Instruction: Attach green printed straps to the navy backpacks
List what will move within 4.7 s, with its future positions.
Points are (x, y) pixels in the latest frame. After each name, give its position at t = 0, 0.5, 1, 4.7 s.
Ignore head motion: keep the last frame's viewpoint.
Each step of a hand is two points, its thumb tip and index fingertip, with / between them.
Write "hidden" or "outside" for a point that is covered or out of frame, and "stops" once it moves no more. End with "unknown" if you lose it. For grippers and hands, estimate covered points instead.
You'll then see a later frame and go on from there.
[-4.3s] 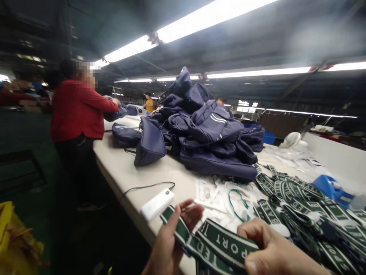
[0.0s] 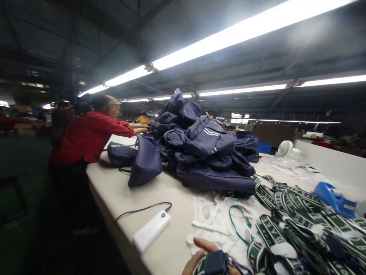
green printed strap: hidden outside (216, 249) (204, 265)

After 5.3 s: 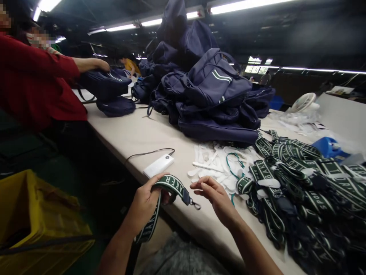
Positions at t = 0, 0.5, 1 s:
green printed strap: (167, 186) (176, 194) (175, 190)
left hand: (164, 184)/(169, 175) (175, 189)/(180, 181) (172, 176)/(171, 171)
right hand: (202, 182)/(198, 185) (186, 190)/(184, 200) (184, 195)/(185, 200)

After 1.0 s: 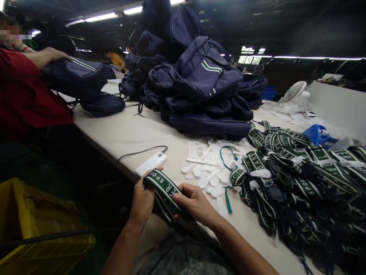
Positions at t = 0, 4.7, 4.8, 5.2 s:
green printed strap: (164, 189) (181, 155) stops
navy backpack with stripes: (203, 73) (190, 90) (191, 90) (206, 124)
left hand: (160, 175)/(160, 170) (164, 98)/(162, 99) (163, 96)/(161, 97) (181, 98)/(178, 86)

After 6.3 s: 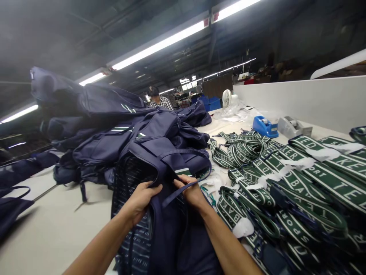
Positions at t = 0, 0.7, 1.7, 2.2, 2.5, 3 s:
navy backpack with stripes: (164, 208) (162, 201) (153, 201) (155, 202) (159, 200) (158, 199)
left hand: (166, 188)/(167, 183) (157, 188)/(162, 180) (159, 185)/(160, 178) (152, 184)/(154, 177) (152, 185)/(155, 176) (152, 187)/(154, 180)
right hand: (174, 181)/(170, 181) (174, 179)/(171, 177) (169, 190)/(163, 178) (173, 180)/(167, 177) stops

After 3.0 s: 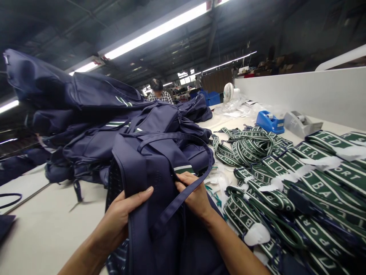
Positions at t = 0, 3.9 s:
navy backpack with stripes: (162, 205) (166, 191)
left hand: (154, 191)/(156, 181) (176, 238)/(152, 194)
right hand: (178, 182)/(169, 177) (173, 190)/(169, 180)

